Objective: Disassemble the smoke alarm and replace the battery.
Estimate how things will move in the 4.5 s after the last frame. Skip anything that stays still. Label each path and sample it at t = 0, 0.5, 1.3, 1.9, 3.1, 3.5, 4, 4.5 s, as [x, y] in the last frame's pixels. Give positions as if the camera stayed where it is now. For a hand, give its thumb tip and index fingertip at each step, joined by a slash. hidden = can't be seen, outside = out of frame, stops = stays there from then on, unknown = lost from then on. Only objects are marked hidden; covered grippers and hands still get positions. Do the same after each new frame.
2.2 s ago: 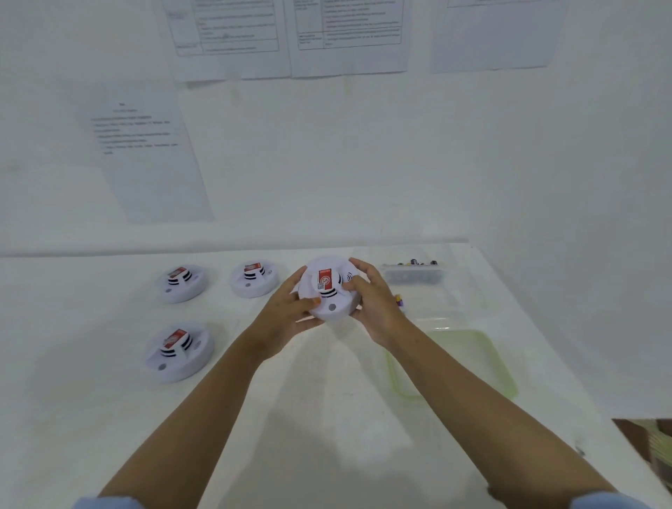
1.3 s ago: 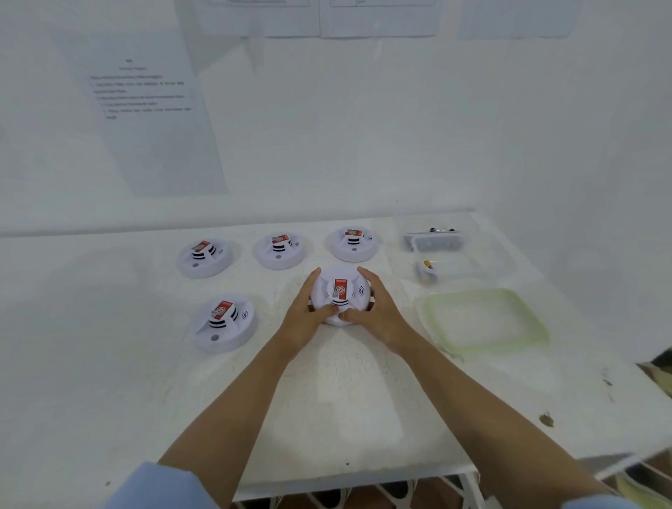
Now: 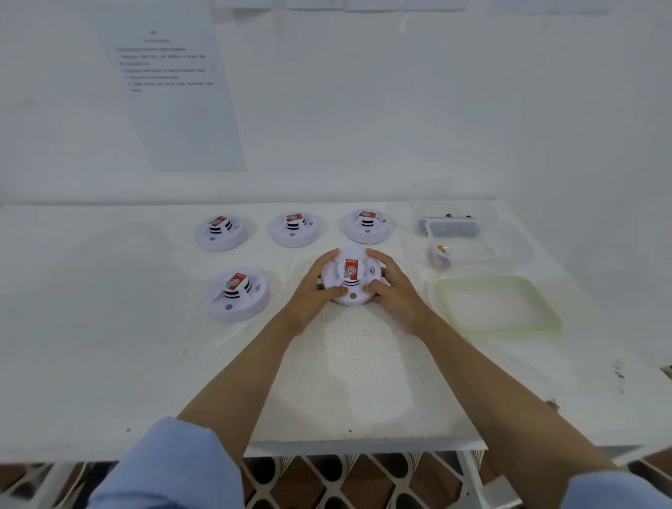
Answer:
left hand: [347, 290]/[340, 252] [343, 289]/[339, 254] [343, 288]/[340, 253] [343, 289]/[339, 253] [343, 288]/[340, 253] [342, 287]/[338, 252] [346, 288]/[340, 258] [340, 275]/[338, 254]

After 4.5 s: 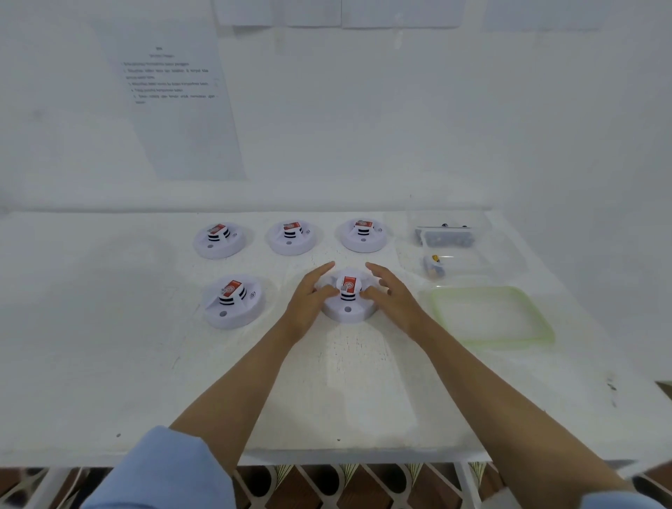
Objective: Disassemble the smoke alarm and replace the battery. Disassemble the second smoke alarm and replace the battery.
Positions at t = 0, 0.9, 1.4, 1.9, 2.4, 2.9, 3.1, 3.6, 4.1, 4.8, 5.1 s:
round white smoke alarm: [363, 234] [364, 232] [367, 209] [449, 185] [468, 208] [470, 206] [466, 209] [464, 213] [463, 210] [454, 212] [451, 211]
white mounting plate: hidden hidden hidden hidden [470, 205] [467, 205] [463, 208] [462, 212] [460, 209] [455, 213] [460, 205]
left hand: [334, 283]/[333, 262] [371, 251]/[365, 231] [378, 231]/[368, 208] [465, 211]/[430, 156] [493, 234]/[459, 188] [483, 241]/[458, 182] [482, 241]/[453, 185] [481, 243]/[449, 192] [475, 241]/[450, 190] [467, 243]/[451, 194] [464, 240]/[440, 195]
right hand: [359, 287]/[364, 263] [365, 227]/[372, 219] [369, 203]/[375, 192] [455, 172]/[457, 152] [481, 203]/[469, 195] [474, 208]/[475, 189] [471, 211]/[472, 191] [470, 215]/[470, 197] [463, 228]/[456, 188] [461, 234]/[449, 199] [467, 224]/[452, 194]

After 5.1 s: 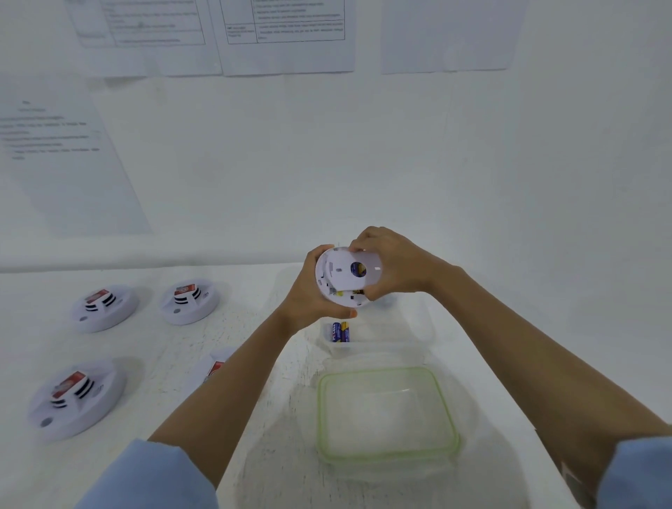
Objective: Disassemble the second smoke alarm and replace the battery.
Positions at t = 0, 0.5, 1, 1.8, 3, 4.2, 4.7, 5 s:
round white smoke alarm: [344, 277] [323, 295] [317, 325] [334, 287] [328, 276] [333, 280] [327, 276] [325, 276]
white mounting plate: [357, 269] [370, 311] [384, 410] stops
blue and yellow battery: hidden [344, 289] [339, 326] [357, 287] [365, 271] [352, 331] stops
blue and yellow battery: hidden [334, 292] [329, 326] [346, 289] [347, 276] [352, 280] [372, 273] [363, 330]
left hand: [356, 314]/[339, 255] [339, 347]/[315, 272] [334, 378]/[303, 302] [336, 336]/[331, 262] [336, 316]/[325, 253] [342, 322]/[327, 256] [335, 318]/[319, 252] [334, 318]/[315, 253]
right hand: [359, 295]/[351, 254] [381, 341]/[365, 294] [397, 439]/[377, 393] [346, 300]/[338, 271] [359, 294]/[365, 268] [340, 279]/[354, 266] [372, 266]/[377, 261] [362, 328]/[370, 316]

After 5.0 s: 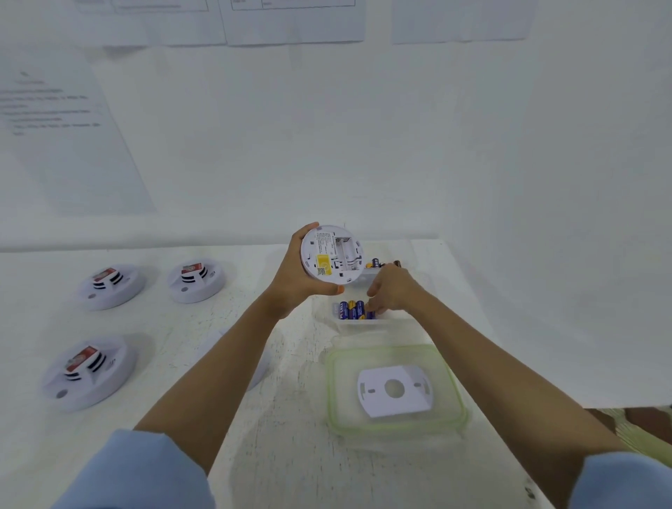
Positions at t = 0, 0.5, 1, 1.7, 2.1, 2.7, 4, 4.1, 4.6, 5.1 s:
round white smoke alarm: [333, 255] [330, 237] [337, 230] [330, 232] [335, 236] [341, 240] [333, 231] [332, 230] [335, 233] [335, 240]
dark blue and red battery: hidden hidden hidden [371, 253] [353, 220] [352, 239] [340, 228] [339, 228] [344, 232] [346, 239]
blue and yellow battery: hidden hidden hidden hidden hidden hidden hidden [361, 255] [352, 223] [356, 240]
left hand: [342, 296]/[322, 231] [341, 274]/[323, 217] [346, 263]/[328, 210] [340, 266]/[321, 212] [347, 272]/[326, 215] [355, 282]/[334, 221] [341, 263]/[325, 213] [341, 263]/[325, 213] [345, 270]/[326, 214] [349, 284]/[329, 219]
right hand: [370, 306]/[377, 295] [379, 260]/[381, 249] [364, 269]/[374, 260] [371, 261]/[368, 238] [357, 228]/[358, 212] [359, 251]/[347, 234] [366, 270]/[360, 269] [362, 272]/[357, 265] [346, 226]/[349, 209] [351, 229]/[350, 241]

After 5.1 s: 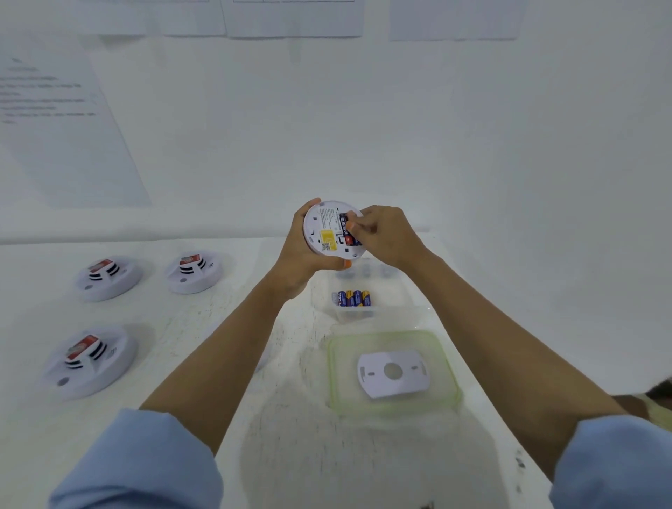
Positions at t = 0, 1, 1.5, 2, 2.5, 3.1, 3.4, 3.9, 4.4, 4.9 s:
round white smoke alarm: [335, 230] [339, 309] [331, 297] [339, 250] [344, 237] [351, 236] [350, 231] [330, 234] [272, 241] [271, 259]
white mounting plate: [393, 373] [390, 374] [399, 351] [346, 249] [349, 234] [354, 234] [355, 228] hidden hidden hidden
dark blue and red battery: [345, 229] [351, 307] [343, 296] hidden hidden hidden hidden hidden hidden hidden
blue and yellow battery: [355, 230] [362, 306] [354, 296] hidden hidden hidden hidden hidden hidden hidden
left hand: [350, 271]/[328, 210] [352, 364]/[329, 280] [341, 349]/[321, 268] [353, 296]/[344, 237] [351, 278]/[343, 211] [364, 277]/[345, 214] [369, 269]/[341, 207] [339, 246]/[308, 200] [269, 252]/[258, 223] [269, 271]/[262, 242]
right hand: [350, 219]/[349, 231] [397, 391]/[373, 351] [401, 372]/[383, 326] [345, 273]/[331, 225] [352, 254]/[329, 215] [354, 252]/[339, 217] [345, 246]/[338, 212] [349, 225]/[348, 206] [264, 253]/[280, 221] [264, 281]/[277, 249]

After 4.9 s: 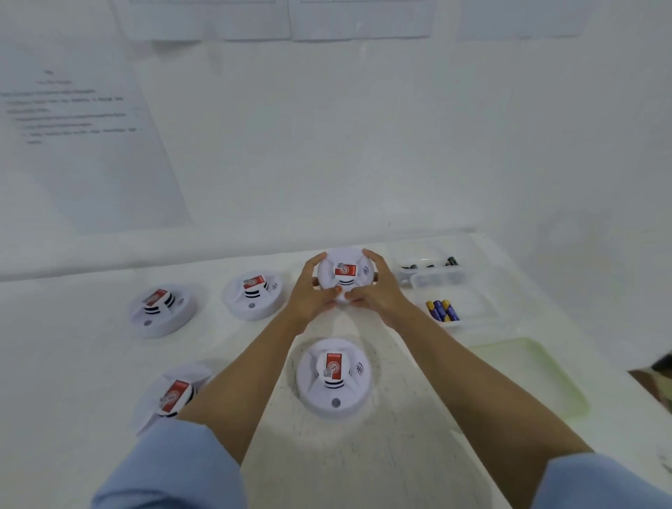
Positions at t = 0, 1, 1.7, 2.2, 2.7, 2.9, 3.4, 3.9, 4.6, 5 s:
right hand: [349, 300]/[352, 264] [351, 296]/[354, 266] [359, 284]/[351, 255] stops

